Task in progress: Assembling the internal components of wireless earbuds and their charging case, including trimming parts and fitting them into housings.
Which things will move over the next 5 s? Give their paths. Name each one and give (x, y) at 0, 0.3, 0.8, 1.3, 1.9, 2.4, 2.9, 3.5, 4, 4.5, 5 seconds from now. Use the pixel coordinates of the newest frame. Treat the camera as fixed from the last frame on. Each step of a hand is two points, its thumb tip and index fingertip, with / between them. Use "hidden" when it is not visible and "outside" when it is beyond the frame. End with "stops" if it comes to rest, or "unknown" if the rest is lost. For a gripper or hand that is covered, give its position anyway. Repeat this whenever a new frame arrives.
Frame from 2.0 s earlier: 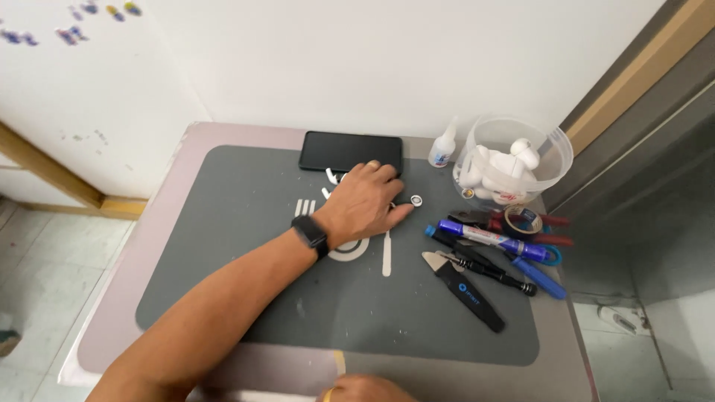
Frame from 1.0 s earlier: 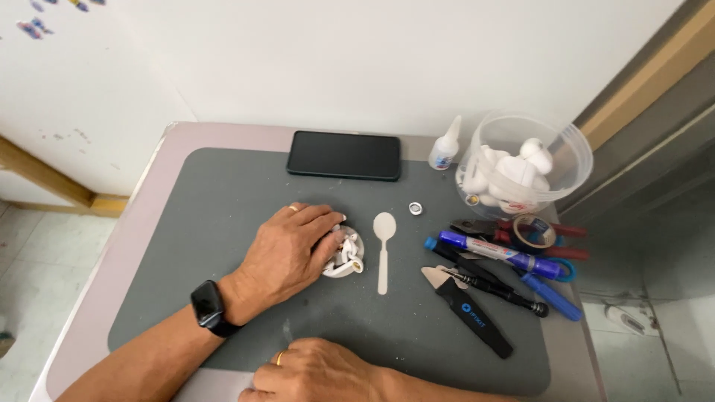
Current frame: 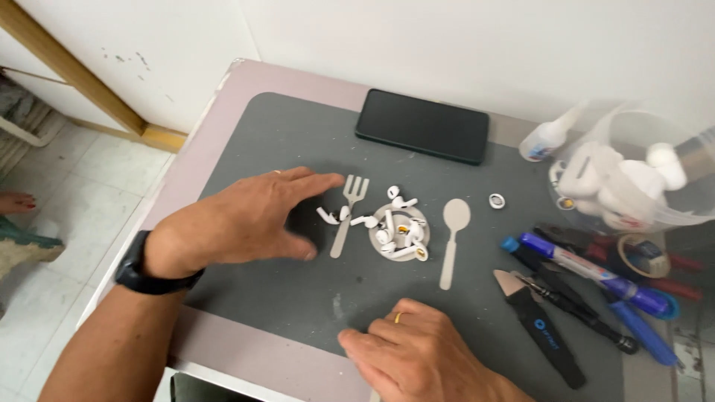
white wireless earbud: (333, 216) (336, 216) (347, 224) (419, 241) (421, 247) (416, 253) (416, 254) (417, 255) (419, 257) (422, 251) (417, 255)
left hand: (306, 256)/(340, 177) (326, 223)/(336, 212) (332, 226)/(319, 238) (413, 262)/(419, 261) (406, 250)/(420, 231) (405, 265)/(422, 242) (407, 261)/(424, 244) (406, 261)/(425, 246) (407, 266)/(425, 243) (411, 265)/(424, 240) (413, 267)/(426, 238)
right hand: (366, 329)/(352, 342) (362, 333)/(353, 340) (381, 304)/(376, 287) (419, 263)/(417, 237) (431, 266)/(417, 242) (422, 269)/(416, 245) (423, 269)/(410, 249) (421, 267)/(412, 248) (426, 266)/(411, 255) (431, 264)/(415, 248) (429, 268)/(413, 248)

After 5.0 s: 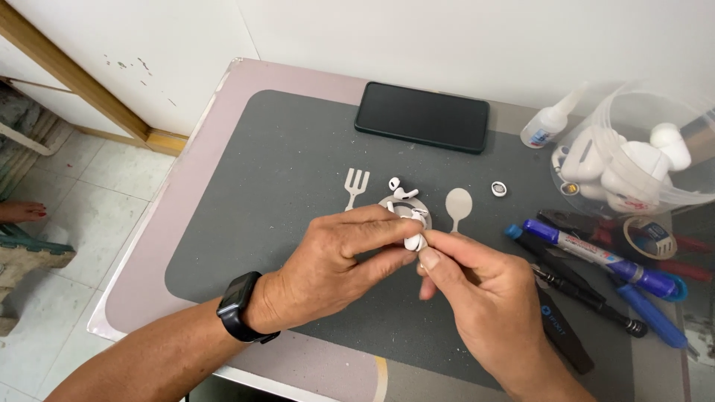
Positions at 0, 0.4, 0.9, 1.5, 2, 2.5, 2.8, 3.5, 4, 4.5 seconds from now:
white wireless earbud: (414, 242) (416, 242) (414, 246) (413, 246) (415, 245) (416, 247) (414, 247) (417, 247) (407, 245) (389, 259)
left hand: (410, 254)/(421, 224) (408, 254)/(419, 224) (404, 258)/(418, 230) (404, 257)/(420, 229) (407, 259)/(419, 231) (408, 261)/(422, 234) (409, 260)/(423, 236) (411, 263)/(427, 228) (404, 257)/(411, 231) (396, 262)/(367, 266)
right hand: (426, 255)/(410, 236) (428, 254)/(412, 237) (428, 256)/(409, 247) (425, 257)/(410, 253) (426, 256)/(408, 251) (424, 258)/(408, 250) (425, 259)/(408, 251) (426, 257)/(403, 246) (425, 263)/(406, 256) (399, 279)/(398, 269)

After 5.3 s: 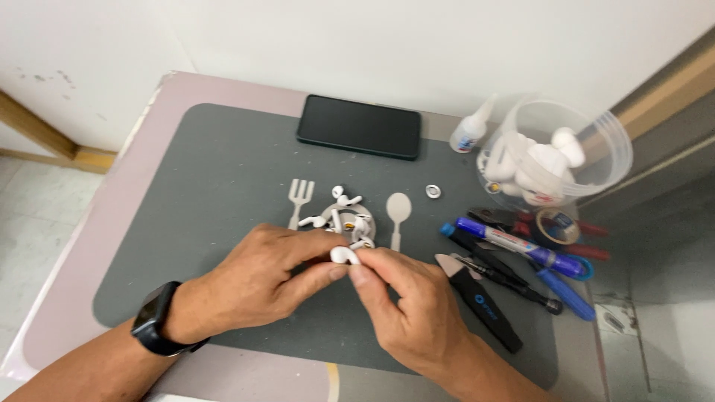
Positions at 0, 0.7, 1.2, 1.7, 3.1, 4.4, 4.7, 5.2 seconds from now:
left hand: (343, 269)/(356, 251) (342, 261)/(347, 230) (334, 254)/(330, 273) (342, 267)/(349, 236) (342, 262)/(348, 246) (336, 266)/(352, 237) (340, 268)/(356, 240) (342, 271)/(358, 246)
right hand: (358, 269)/(347, 256) (367, 259)/(359, 279) (354, 269)/(353, 241) (361, 256)/(358, 255) (368, 261)/(360, 248) (361, 263)/(356, 253) (353, 260)/(350, 254) (350, 259)/(347, 261)

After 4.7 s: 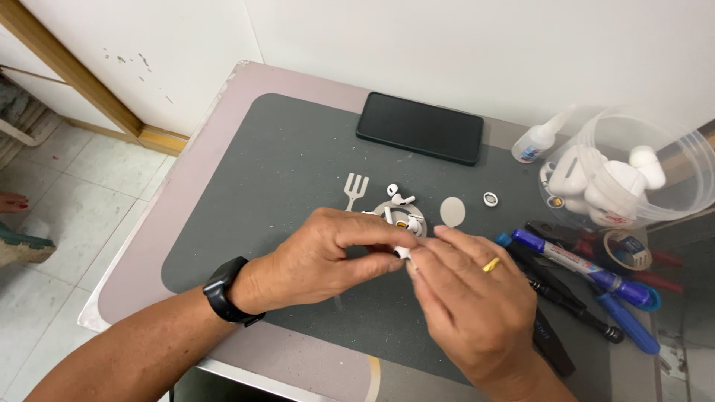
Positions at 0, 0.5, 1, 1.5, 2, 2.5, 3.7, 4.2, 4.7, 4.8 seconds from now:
white wireless earbud: (403, 252) (404, 256) (408, 257) (405, 250) (409, 255) (410, 252) (399, 249) (685, 145) hidden hidden
left hand: (400, 266)/(419, 241) (402, 269)/(421, 246) (401, 265)/(415, 240) (400, 260)/(413, 236) (404, 264)/(417, 245) (401, 263)/(410, 236) (389, 258)/(393, 250) (369, 221)/(368, 220) (364, 188)/(361, 188) (346, 185)/(358, 175)
right hand: (416, 259)/(413, 253) (415, 258)/(411, 259) (421, 263)/(414, 252) (421, 262)/(421, 243) (415, 268)/(421, 243) (421, 261)/(411, 263) (420, 272)/(410, 246) (685, 165)/(685, 152) (618, 177)/(622, 203) (508, 226)/(508, 234)

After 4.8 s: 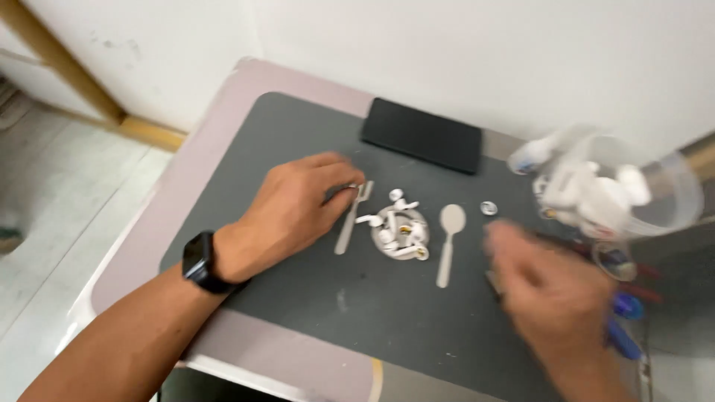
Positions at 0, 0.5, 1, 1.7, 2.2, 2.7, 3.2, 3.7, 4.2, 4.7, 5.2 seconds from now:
white earbud body with yellow internals: (416, 252) (416, 252) (434, 259) (428, 258) (536, 214) (584, 194) (549, 205) (430, 216) (442, 232) (436, 245) (438, 238)
round white earbud cap: (488, 208) (488, 208) (488, 208) (488, 208) (488, 208) (488, 208) (457, 206) (411, 204) (437, 236) (431, 243) (431, 234)
left hand: (350, 190)/(362, 181) (396, 257)/(404, 236) (402, 266)/(416, 237) (423, 264)/(423, 256) (396, 226)/(399, 205) (483, 221)/(494, 200) (470, 189)/(475, 196) (404, 218)/(421, 192) (431, 248)/(447, 225) (430, 256)/(454, 232) (429, 246)/(448, 226)
right hand: (504, 237)/(504, 245) (428, 267)/(429, 239) (440, 270)/(434, 260) (426, 280)/(422, 249) (527, 229)/(521, 227) (581, 203)/(578, 190) (543, 218)/(544, 200) (437, 230)/(420, 216) (446, 246)/(429, 231) (435, 254)/(422, 235) (437, 249)/(425, 228)

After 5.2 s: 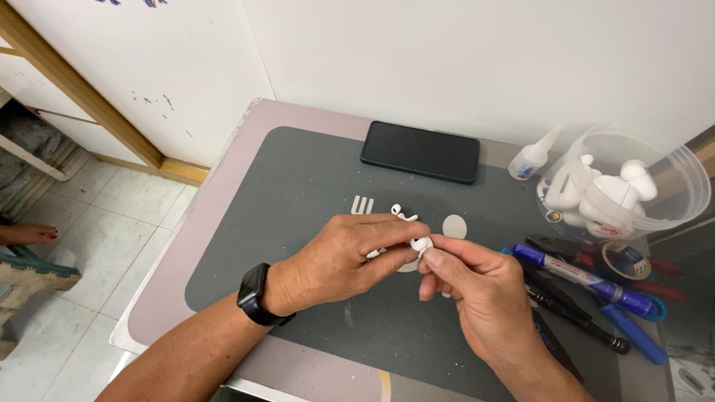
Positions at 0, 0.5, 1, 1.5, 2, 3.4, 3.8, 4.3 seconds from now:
white earbud body with yellow internals: (425, 246) (425, 249) (423, 251) (417, 254) (423, 253) (430, 250) (422, 261) (429, 251)
round white earbud cap: (418, 242) (418, 246) (420, 248) (415, 252) (416, 250) (422, 248) (414, 261) (422, 249)
left hand: (414, 254)/(429, 232) (416, 256)/(433, 232) (410, 255)/(427, 238) (417, 245)/(429, 248) (422, 234)/(416, 254) (422, 258)/(435, 237) (419, 274)/(433, 258) (426, 257)/(428, 250)
right hand: (430, 257)/(419, 238) (431, 256)/(421, 241) (429, 258)/(417, 247) (420, 266)/(406, 273) (426, 261)/(413, 265) (437, 257)/(434, 240) (429, 270)/(424, 261) (434, 260)/(428, 250)

